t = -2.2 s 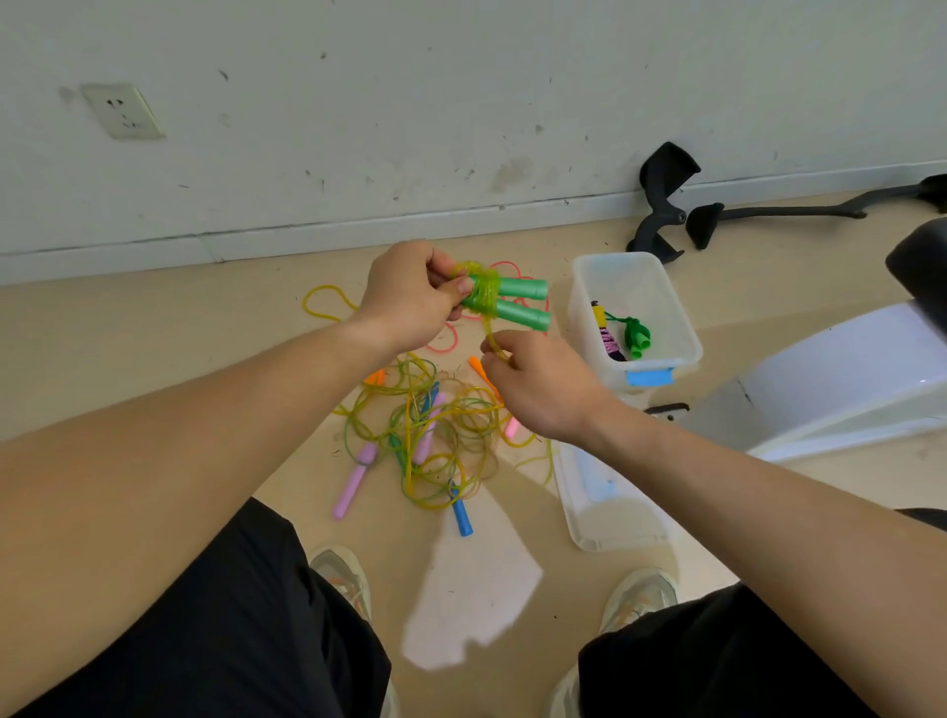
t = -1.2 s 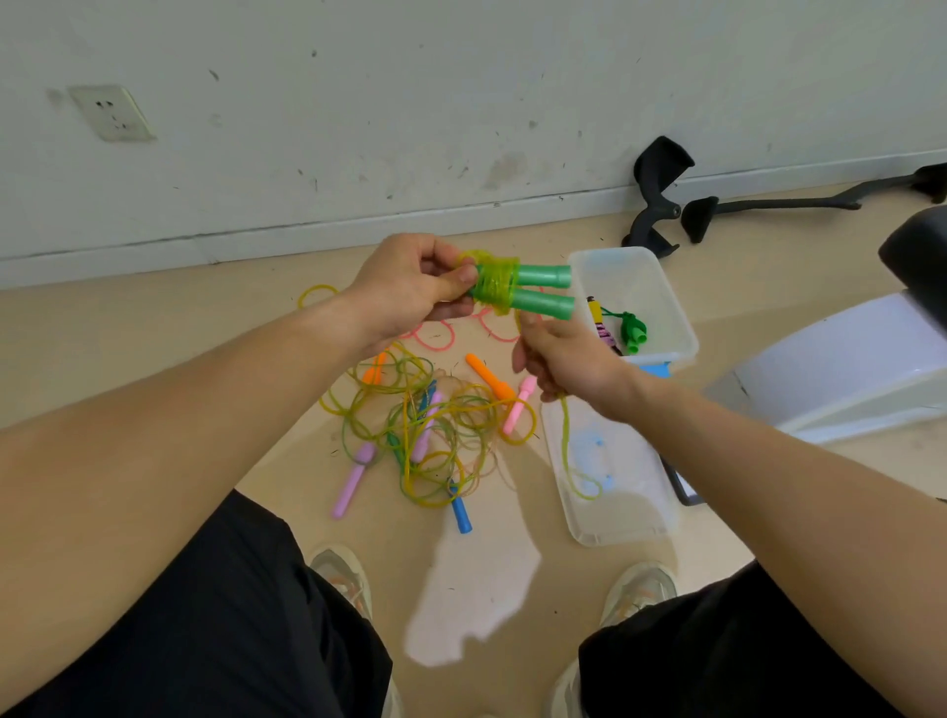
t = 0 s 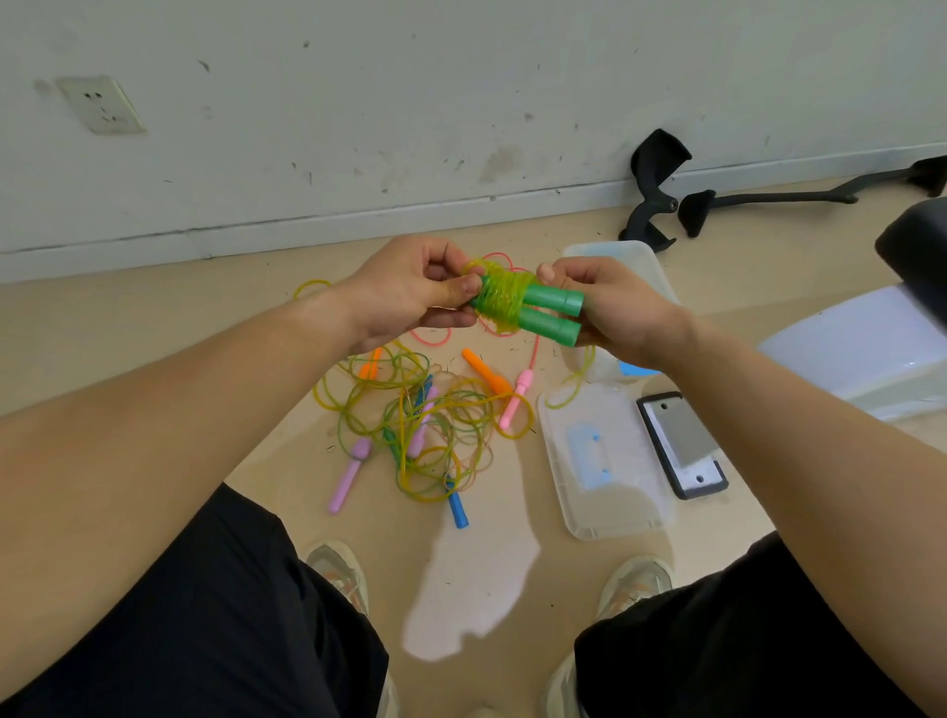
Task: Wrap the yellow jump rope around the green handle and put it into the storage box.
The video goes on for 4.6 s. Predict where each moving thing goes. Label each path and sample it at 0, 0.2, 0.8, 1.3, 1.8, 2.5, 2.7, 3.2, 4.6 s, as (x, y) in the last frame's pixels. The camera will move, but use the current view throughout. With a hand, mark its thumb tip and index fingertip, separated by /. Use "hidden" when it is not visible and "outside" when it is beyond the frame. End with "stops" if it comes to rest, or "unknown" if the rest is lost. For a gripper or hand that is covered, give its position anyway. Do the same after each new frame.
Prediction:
yellow jump rope with green handles: (507, 296) (496, 274) (475, 290) (495, 296) (490, 283) (495, 311) (484, 305) (494, 298) (488, 295)
left hand: (473, 289)/(467, 281) (460, 269)/(453, 264) (445, 277)/(436, 272) (462, 286)/(453, 277) (451, 274)/(443, 266) (532, 342)/(513, 284) (518, 328)/(506, 302) (513, 285)/(512, 285) (489, 268)/(482, 291)
right hand: (531, 273)/(543, 300) (540, 299)/(521, 296) (494, 321)/(521, 354) (524, 290)/(546, 293) (531, 288)/(532, 291) (514, 310)/(513, 300) (513, 295)/(528, 296) (526, 281)/(531, 285) (503, 313)/(501, 328)

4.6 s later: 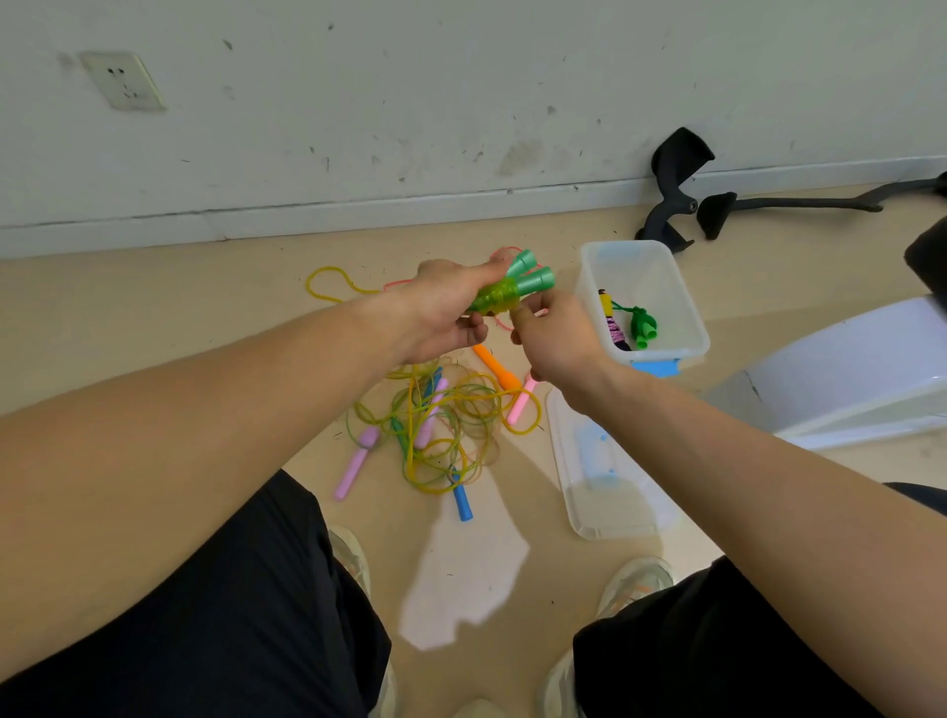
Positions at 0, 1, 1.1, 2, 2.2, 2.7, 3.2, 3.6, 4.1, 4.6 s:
yellow jump rope with green handles: (507, 289) (492, 291) (501, 297) (504, 305) (509, 307) (523, 301) (534, 308) (526, 305) (509, 301) (515, 308)
left hand: (510, 261)/(501, 284) (499, 292)/(477, 284) (494, 298)/(490, 281) (497, 284)/(480, 270) (508, 281)/(483, 274) (488, 267)/(495, 267) (517, 282)/(503, 288) (490, 268)/(502, 294) (485, 265)/(504, 270) (489, 274)/(507, 275)
right hand: (521, 307)/(519, 322) (509, 304)/(510, 319) (508, 306)/(502, 319) (499, 267)/(499, 281) (521, 256)/(503, 256) (543, 212)/(507, 254) (548, 219)/(525, 245) (536, 243)/(524, 239) (513, 251)/(515, 253) (499, 260)/(499, 252)

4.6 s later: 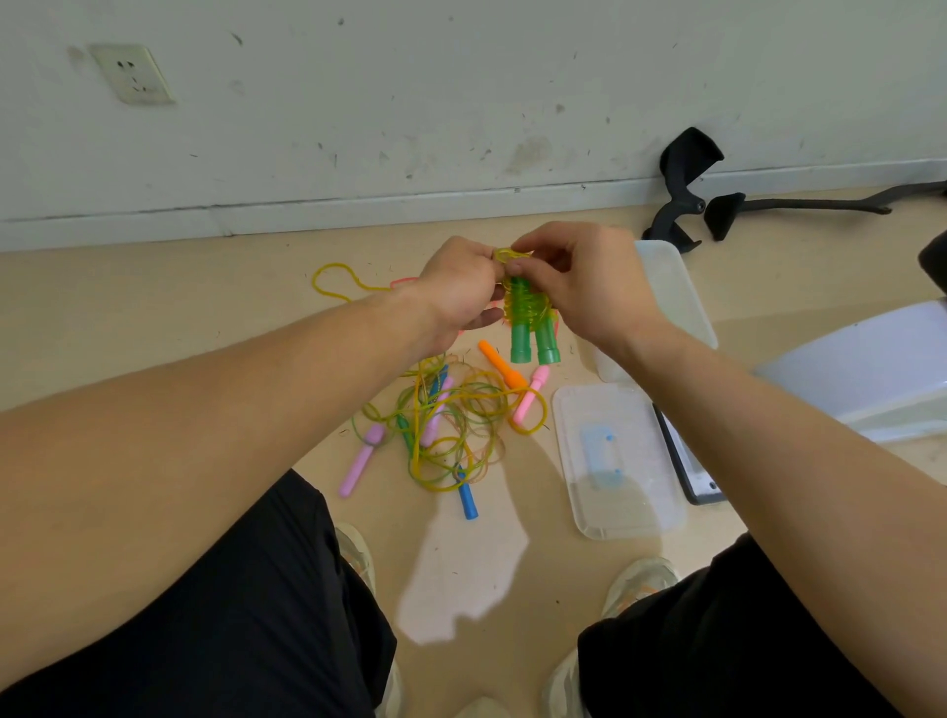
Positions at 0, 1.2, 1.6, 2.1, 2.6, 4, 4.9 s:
yellow jump rope with green handles: (528, 306) (529, 316) (533, 320) (537, 320) (535, 310) (560, 296) (542, 342)
left hand: (502, 272)/(520, 273) (514, 271)/(516, 276) (512, 277)/(515, 279) (521, 281)/(521, 279) (515, 273)/(522, 270) (491, 246)/(499, 246) (477, 246)/(485, 247)
right hand: (513, 258)/(513, 250) (532, 276)/(530, 275) (530, 279)/(526, 273) (535, 276)/(537, 276) (523, 266)/(523, 266) (551, 246)/(542, 264) (510, 294)/(514, 305)

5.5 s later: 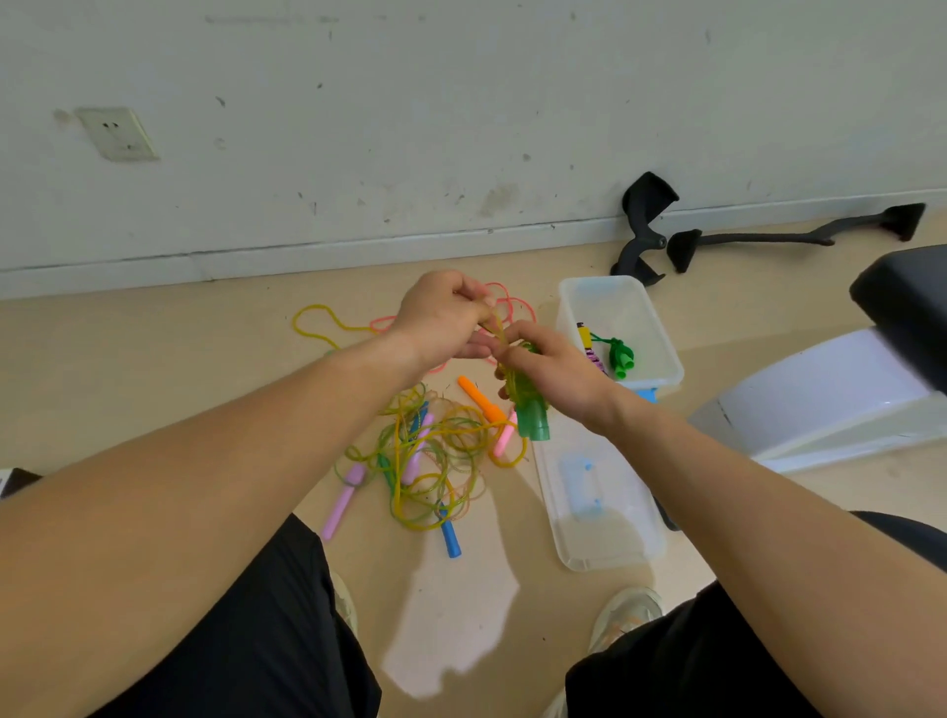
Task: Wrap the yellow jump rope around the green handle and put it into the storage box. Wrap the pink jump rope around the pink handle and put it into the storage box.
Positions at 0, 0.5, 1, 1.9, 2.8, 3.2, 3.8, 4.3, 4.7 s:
yellow jump rope with green handles: (524, 395) (590, 352) (640, 340) (616, 364) (616, 373) stops
pink jump rope with pink handles: (507, 429) (507, 429) (507, 429) (507, 429) (507, 429) (498, 335) (498, 309) (472, 313) (535, 267)
left hand: (489, 302)/(489, 300) (585, 273)/(586, 276) (598, 296)/(604, 294) (577, 322)/(583, 323) (478, 405)/(482, 409) (468, 396)/(470, 390) (456, 350)/(456, 356) (448, 278)/(457, 276) (465, 391)/(466, 400)
right hand: (495, 351)/(499, 358) (572, 370)/(587, 331) (641, 356)/(658, 335) (626, 362)/(634, 359) (524, 405)/(533, 407) (515, 375)/(522, 364) (550, 319)/(545, 308) (461, 347)/(471, 361) (512, 241)/(510, 269)

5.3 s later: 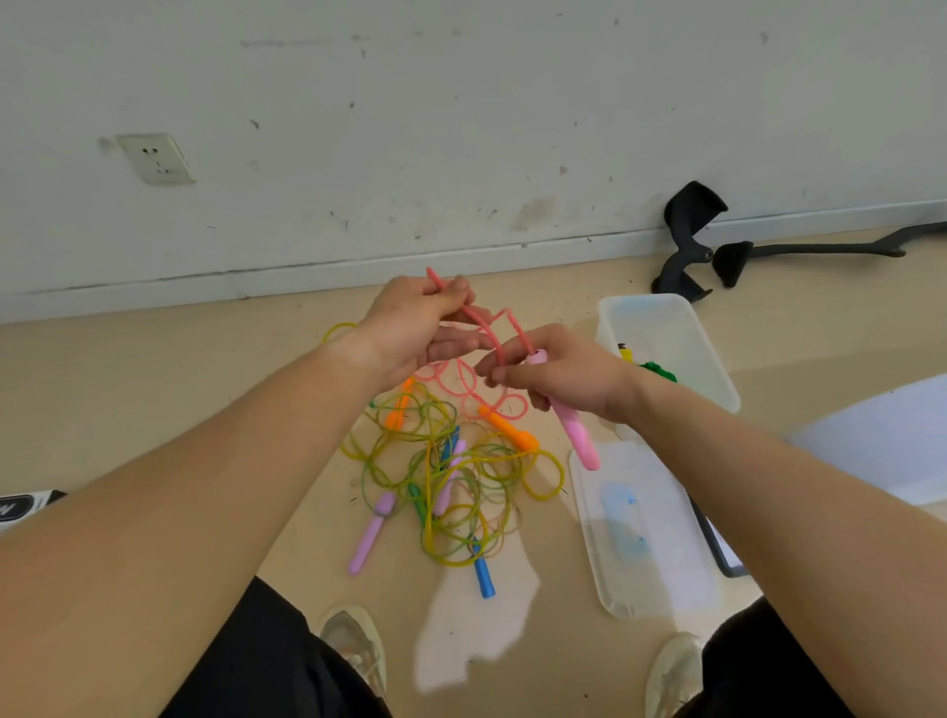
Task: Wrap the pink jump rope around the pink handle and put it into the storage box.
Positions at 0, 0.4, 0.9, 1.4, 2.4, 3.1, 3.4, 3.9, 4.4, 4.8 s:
pink jump rope with pink handles: (525, 367) (545, 334) (515, 392) (541, 356) (523, 393) (581, 341) (551, 401) (545, 343) (523, 400) (520, 369)
left hand: (465, 279)/(474, 299) (494, 419)/(506, 417) (482, 286)/(491, 299) (515, 345)/(515, 385) (498, 337)/(516, 336) (474, 366)/(476, 400) (471, 308)/(491, 318) (508, 398)/(499, 422) (467, 273)/(486, 285) (496, 303)/(507, 330)
right hand: (501, 378)/(486, 379) (532, 275)/(514, 285) (497, 396)/(483, 395) (518, 294)/(513, 315) (489, 375)/(500, 377) (627, 326)/(614, 351) (522, 380)/(504, 386) (556, 256)/(549, 276) (482, 393)/(483, 386) (510, 272)/(502, 308)

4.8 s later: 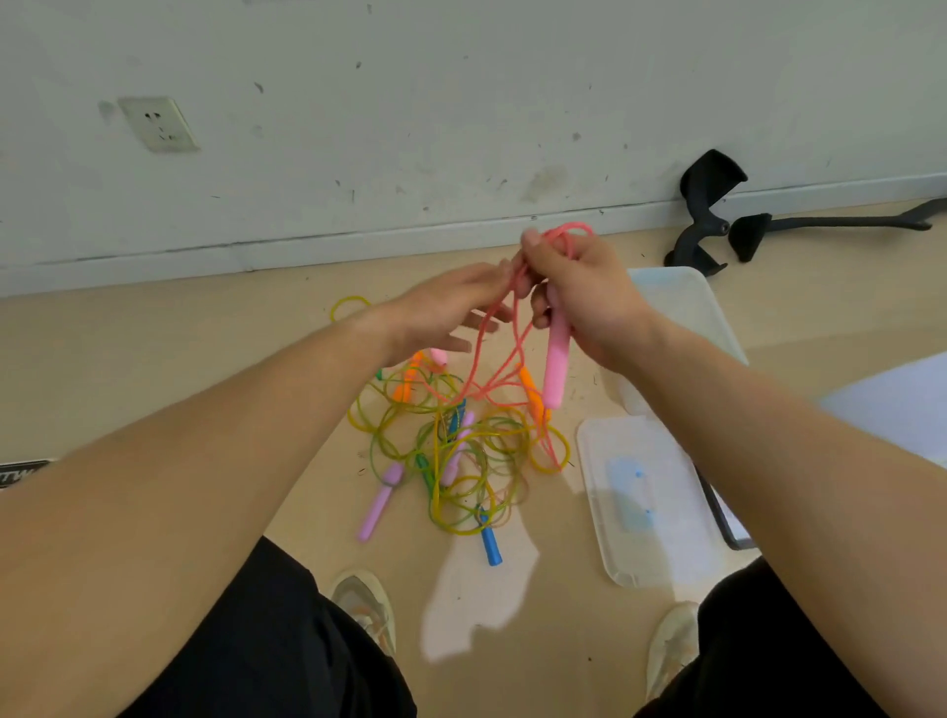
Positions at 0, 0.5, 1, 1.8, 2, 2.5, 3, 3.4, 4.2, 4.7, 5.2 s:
pink jump rope with pink handles: (530, 340) (574, 352) (541, 345) (541, 367) (541, 373) (582, 374) (570, 382) (559, 393) (509, 395) (510, 395) (565, 415)
left hand: (509, 265)/(519, 295) (508, 262)/(518, 286) (533, 290)/(529, 300) (514, 256)/(520, 310) (552, 327)/(552, 336) (571, 373)/(584, 349) (532, 418)/(549, 356) (539, 351)/(539, 331) (548, 383)/(546, 362) (527, 401)/(536, 386) (559, 361)/(591, 378)
right hand: (524, 233)/(515, 270) (551, 257)/(542, 286) (518, 245)/(516, 280) (505, 281)/(509, 310) (520, 265)/(518, 294) (594, 234)/(586, 253) (567, 255)/(560, 278) (599, 289)/(585, 319) (536, 314)/(563, 323) (556, 326)/(566, 365) (568, 323)/(583, 321)

